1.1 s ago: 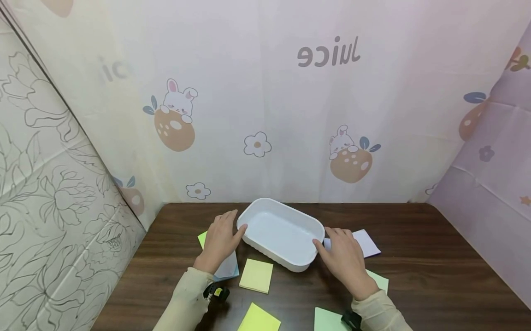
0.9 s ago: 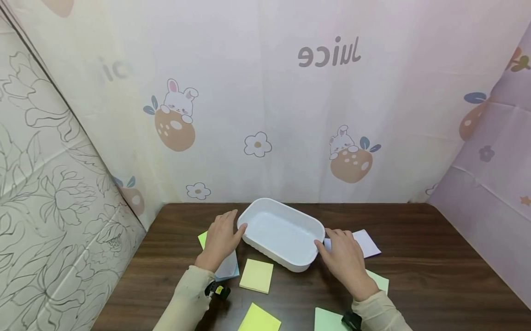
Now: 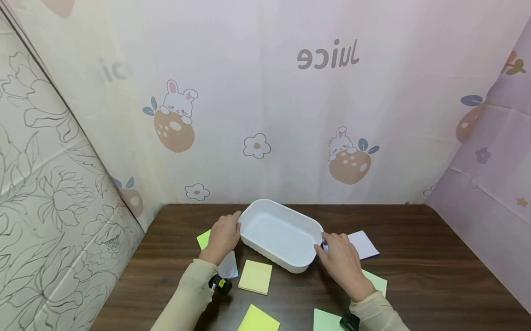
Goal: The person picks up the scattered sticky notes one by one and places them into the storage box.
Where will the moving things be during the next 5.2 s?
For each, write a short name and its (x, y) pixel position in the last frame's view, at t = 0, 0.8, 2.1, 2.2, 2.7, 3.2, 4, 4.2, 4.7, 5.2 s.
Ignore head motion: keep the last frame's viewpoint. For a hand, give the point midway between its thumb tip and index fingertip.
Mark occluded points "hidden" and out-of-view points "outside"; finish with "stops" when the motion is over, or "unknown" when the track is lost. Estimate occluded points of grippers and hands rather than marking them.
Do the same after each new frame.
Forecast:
left hand: (247, 219) (246, 224) (245, 232) (245, 233) (246, 239) (245, 248) (246, 253) (246, 253) (247, 251) (246, 248)
right hand: (328, 242) (327, 246) (328, 243) (327, 242) (328, 237) (329, 234) (327, 231) (327, 230) stops

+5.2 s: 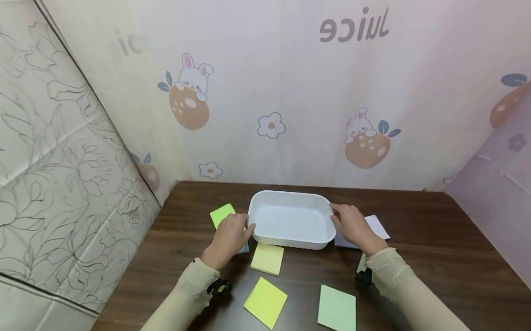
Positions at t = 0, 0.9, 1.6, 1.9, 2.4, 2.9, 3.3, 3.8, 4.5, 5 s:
left hand: (259, 229) (254, 216) (253, 215) (254, 214) (264, 213) (276, 215) (286, 217) (296, 220) (313, 225) (326, 231)
right hand: (339, 212) (336, 209) (339, 209) (339, 209) (343, 211) (350, 213) (356, 215) (360, 216) (370, 219) (375, 222)

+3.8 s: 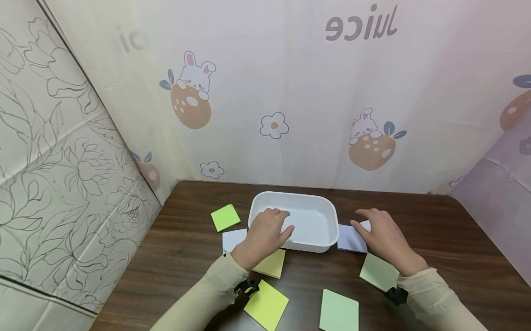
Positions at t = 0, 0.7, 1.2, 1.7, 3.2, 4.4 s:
left hand: (299, 222) (316, 228) (329, 234) (341, 238) (358, 249) (361, 253)
right hand: (364, 219) (374, 223) (380, 225) (384, 226) (392, 235) (393, 228)

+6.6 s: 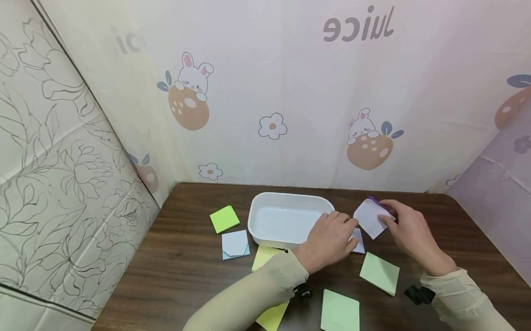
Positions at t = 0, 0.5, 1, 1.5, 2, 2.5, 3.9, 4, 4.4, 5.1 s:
pale lilac sticky note pad with purple edge: (372, 218) (369, 216) (365, 215) (358, 215) (349, 215) (342, 213) (327, 217) (326, 217) (323, 220) (316, 227)
left hand: (364, 232) (363, 227) (360, 225) (354, 221) (346, 219) (338, 219) (322, 218) (321, 218) (318, 219) (315, 220)
right hand: (391, 211) (387, 209) (383, 209) (375, 208) (365, 207) (357, 205) (340, 209) (339, 209) (335, 211) (328, 217)

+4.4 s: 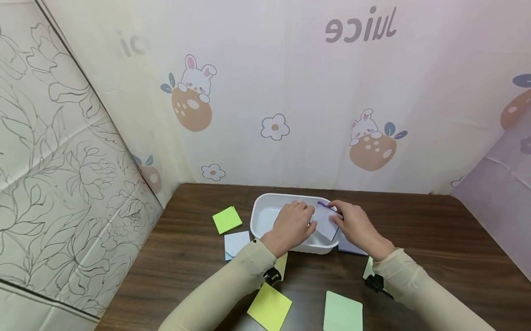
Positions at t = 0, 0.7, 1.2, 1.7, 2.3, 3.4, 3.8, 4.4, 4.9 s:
pale lilac sticky note pad with purple edge: (325, 222) (318, 228) (317, 230) (314, 231) stops
left hand: (321, 220) (317, 221) (316, 223) (314, 224) stops
right hand: (338, 212) (330, 219) (327, 222) (323, 223) (322, 223) (319, 229) (319, 230) (316, 225) (316, 220)

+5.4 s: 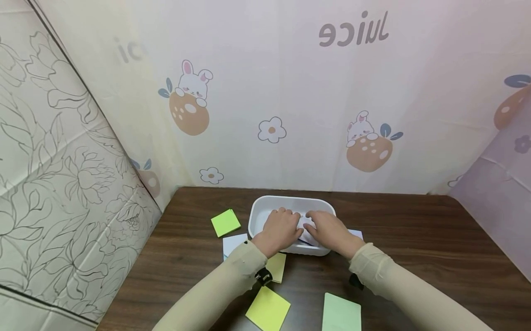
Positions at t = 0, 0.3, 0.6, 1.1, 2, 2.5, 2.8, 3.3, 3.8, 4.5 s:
left hand: (306, 227) (305, 226) (303, 226) (298, 224) (288, 223) (283, 222) (277, 223) (270, 221) (259, 220) (250, 218)
right hand: (314, 222) (314, 224) (312, 225) (308, 226) (298, 231) (293, 232) (289, 233) (284, 234) (279, 237) (265, 239)

